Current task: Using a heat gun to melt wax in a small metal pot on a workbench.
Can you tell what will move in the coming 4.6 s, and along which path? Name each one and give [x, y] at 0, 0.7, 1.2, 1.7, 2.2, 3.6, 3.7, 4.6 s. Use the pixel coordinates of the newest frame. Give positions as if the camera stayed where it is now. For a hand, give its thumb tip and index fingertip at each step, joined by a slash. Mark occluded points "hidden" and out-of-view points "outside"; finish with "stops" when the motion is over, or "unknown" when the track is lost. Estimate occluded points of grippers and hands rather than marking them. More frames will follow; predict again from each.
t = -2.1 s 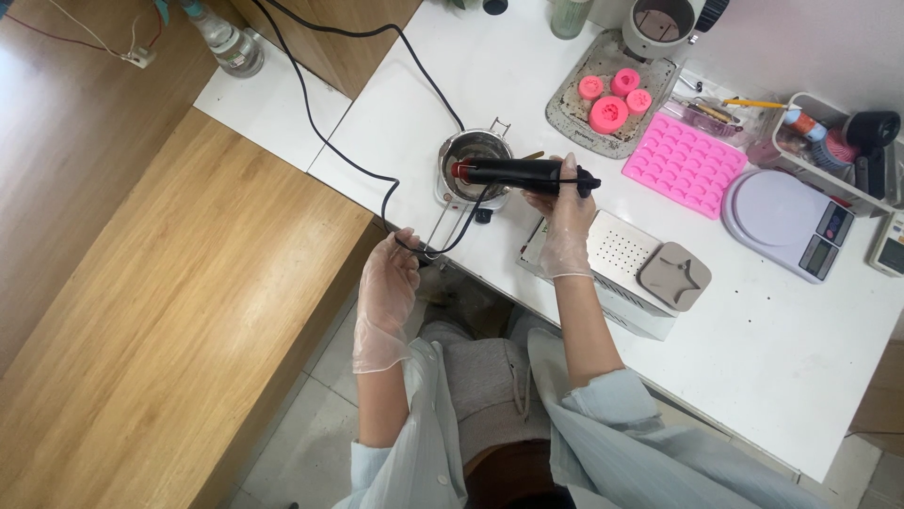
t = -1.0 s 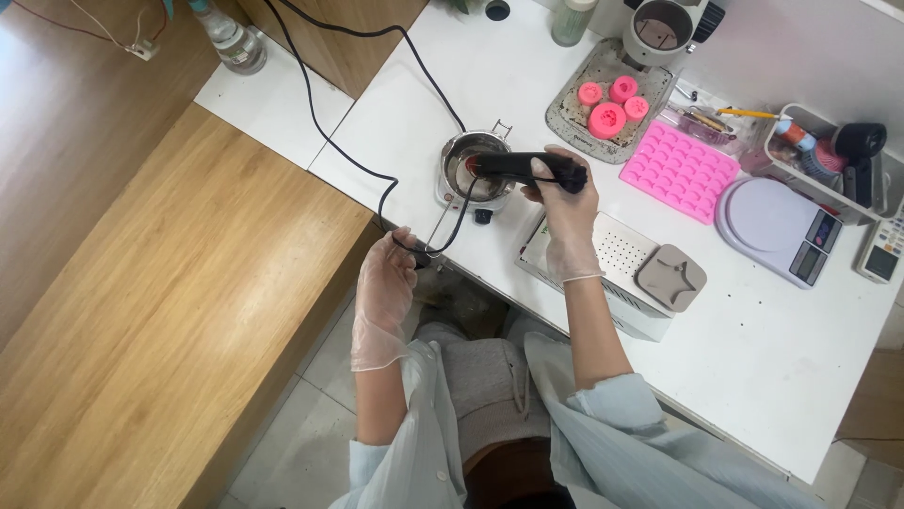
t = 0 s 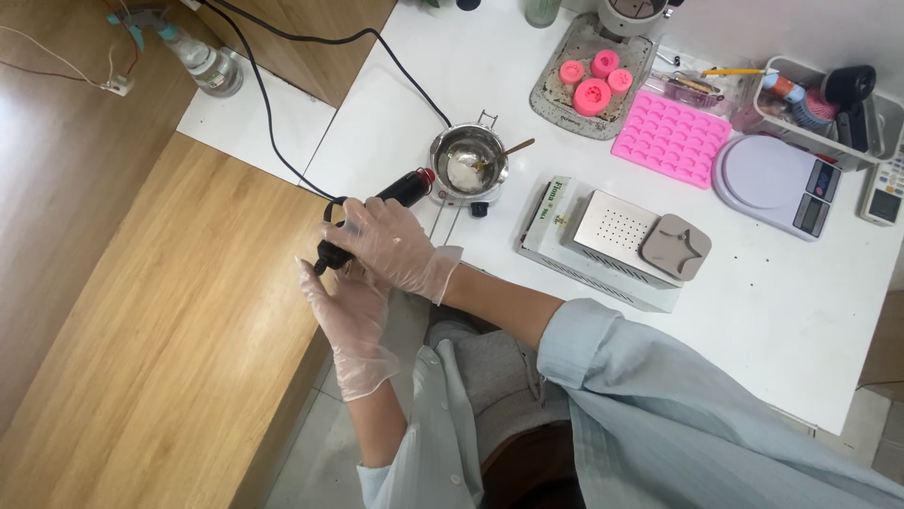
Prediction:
black heat gun with red nozzle and cord: [376, 216] [375, 221] [378, 222] [376, 223] [374, 224] [368, 215] [367, 211] [358, 177]
left hand: [298, 268]/[344, 242] [301, 262]/[338, 243] [305, 263]/[341, 244] [302, 263]/[340, 246] [302, 269]/[340, 251] [292, 257]/[325, 238] [293, 257]/[327, 240] [268, 201]/[300, 189]
right hand: [345, 263]/[321, 225] [343, 261]/[322, 233] [347, 263]/[327, 237] [349, 263]/[322, 235] [353, 274]/[321, 238] [340, 256]/[315, 230] [341, 251]/[313, 225] [319, 212]/[295, 171]

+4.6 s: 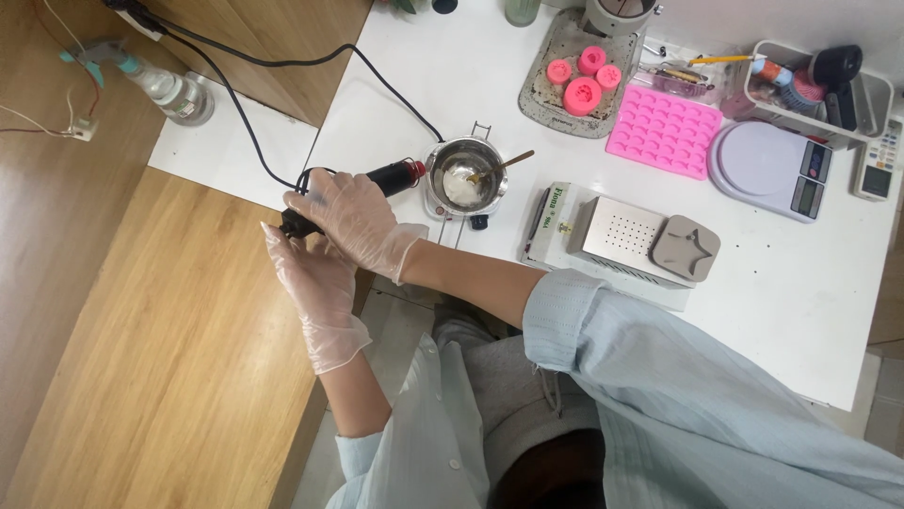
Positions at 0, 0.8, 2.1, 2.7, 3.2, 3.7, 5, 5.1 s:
black heat gun with red nozzle and cord: [356, 194] [356, 165] [352, 195] [353, 179] [354, 181] [356, 189] [376, 249] [377, 249]
left hand: [264, 230]/[295, 210] [261, 185]/[294, 173] [252, 215]/[280, 198] [254, 189]/[282, 176] [257, 192]/[283, 180] [256, 205]/[286, 193] [303, 300]/[326, 289] [305, 300]/[328, 291]
right hand: [318, 234]/[289, 193] [313, 194]/[287, 151] [312, 231]/[281, 183] [314, 210]/[284, 160] [319, 214]/[285, 163] [313, 223]/[286, 174] [339, 287]/[311, 259] [346, 291]/[313, 258]

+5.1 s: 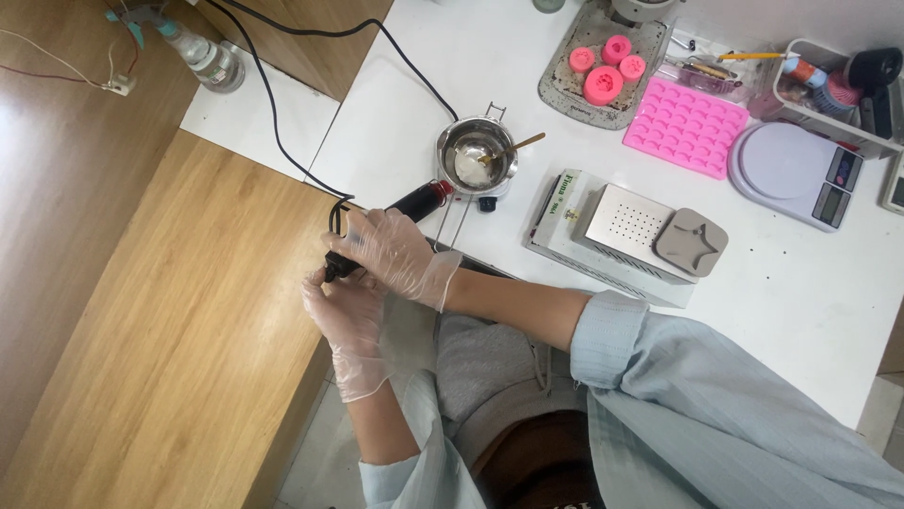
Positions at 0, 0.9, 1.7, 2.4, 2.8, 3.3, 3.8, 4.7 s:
black heat gun with red nozzle and cord: [388, 226] [391, 228] [389, 226] [395, 234] [400, 241] [422, 256] [428, 253] [467, 260]
left hand: [317, 271]/[339, 264] [320, 272]/[344, 267] [321, 272]/[348, 260] [328, 281]/[348, 272] [336, 292]/[355, 278] [357, 303]/[384, 287] [373, 298]/[395, 286] [346, 284]/[359, 276]
right hand: [357, 265]/[326, 231] [358, 264]/[327, 237] [354, 261]/[327, 236] [367, 270]/[331, 240] [373, 280]/[342, 255] [398, 300]/[362, 281] [403, 301]/[368, 282] [473, 302]/[448, 295]

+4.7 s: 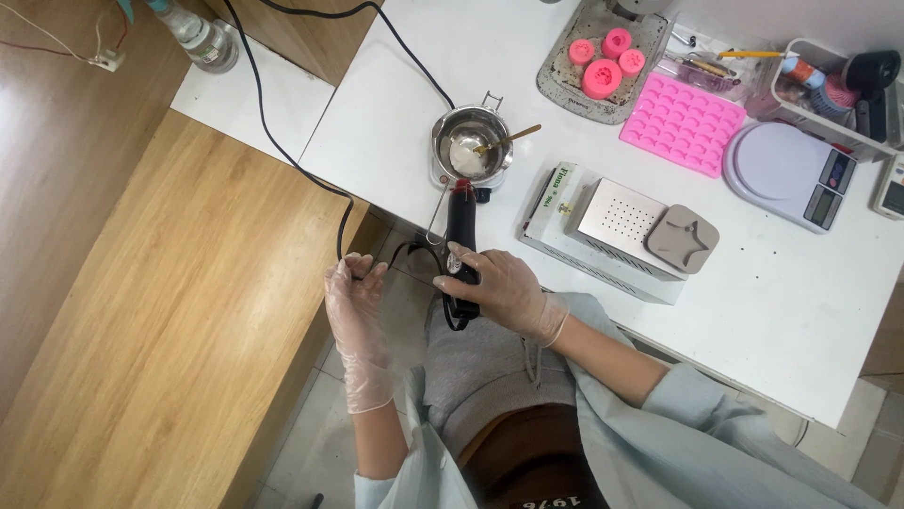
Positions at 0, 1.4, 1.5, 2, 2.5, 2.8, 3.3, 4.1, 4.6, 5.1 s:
black heat gun with red nozzle and cord: [460, 247] [452, 248] [451, 248] [444, 245] [432, 237] [438, 244] [471, 254] [478, 252] stops
right hand: [466, 290]/[440, 281] [454, 285]/[430, 278] [452, 285]/[430, 278] [449, 277]/[420, 277] [438, 267]/[407, 265] [440, 272]/[412, 271] [474, 302]/[447, 290] [483, 303]/[463, 282] stops

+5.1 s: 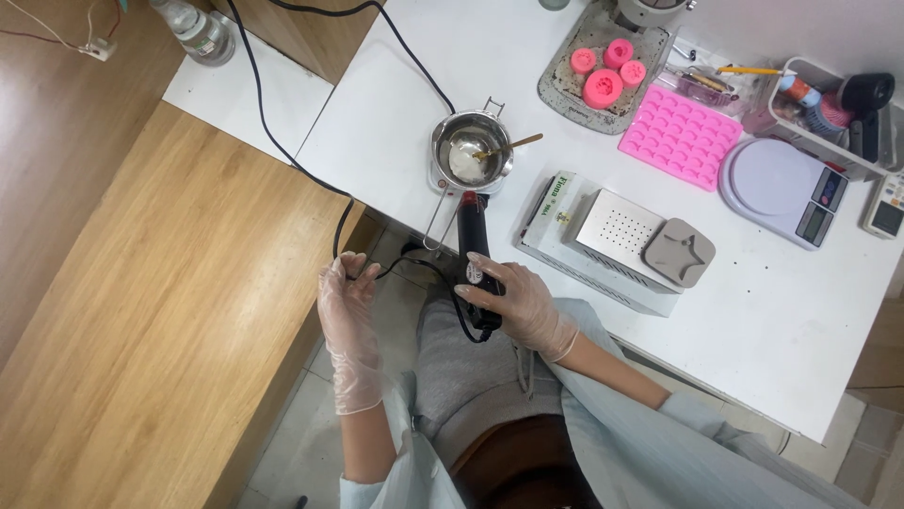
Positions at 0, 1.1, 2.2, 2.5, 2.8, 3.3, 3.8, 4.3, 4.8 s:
black heat gun with red nozzle and cord: [476, 259] [478, 259] [492, 256] [492, 259] [500, 259] [534, 252] [533, 243] [535, 244] [554, 232]
left hand: [332, 267]/[347, 258] [337, 265]/[352, 255] [339, 272]/[353, 263] [338, 271]/[352, 262] [339, 268]/[355, 261] [356, 254]/[376, 251] [363, 255]/[382, 252] [366, 255]/[387, 253] [397, 254]/[412, 250]
right hand: [480, 309]/[459, 289] [481, 309]/[464, 291] [490, 302]/[476, 284] [491, 305]/[478, 288] [494, 299]/[490, 284] [523, 275]/[553, 259] [526, 267]/[560, 249] [527, 266]/[562, 248] [548, 255]/[594, 242]

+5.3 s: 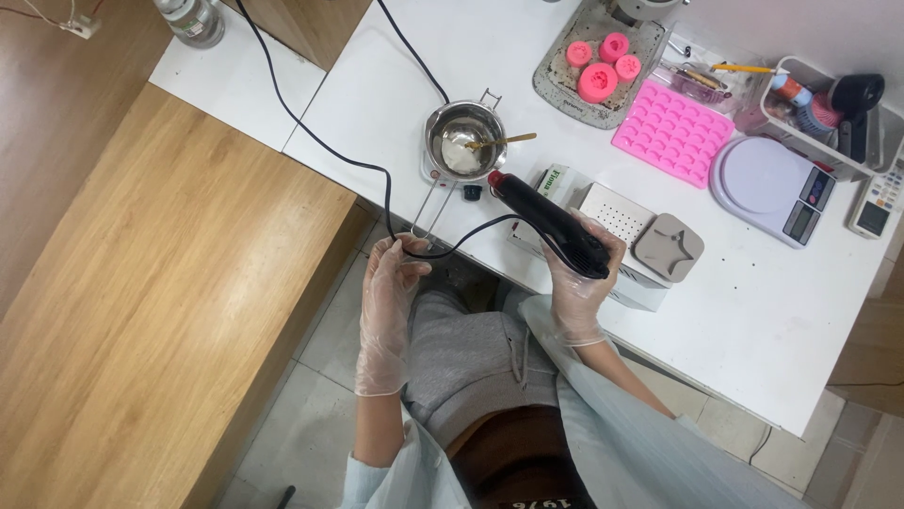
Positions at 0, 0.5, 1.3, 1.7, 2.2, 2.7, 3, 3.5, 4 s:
black heat gun with red nozzle and cord: [549, 225] [552, 220] [558, 216] [559, 217] [565, 219] [605, 203] [604, 201] [569, 197] [571, 194]
small gold spoon: [503, 141] [503, 141] [503, 141] [503, 141] [503, 141] [472, 132] [467, 134] [455, 142] [449, 156]
left hand: [394, 244]/[410, 241] [394, 243]/[410, 240] [403, 252]/[411, 252] [411, 245]/[417, 236] [456, 209]/[447, 186] [543, 216]/[516, 160] [542, 211]/[505, 186] [503, 219]/[457, 196] [498, 205]/[504, 199]
right hand: [541, 245]/[587, 232] [543, 240]/[592, 229] [549, 236]/[597, 225] [551, 236]/[598, 225] [553, 239]/[601, 224] [597, 219]/[649, 208] [596, 219]/[650, 209] [560, 214]/[609, 196] [565, 210]/[614, 193]

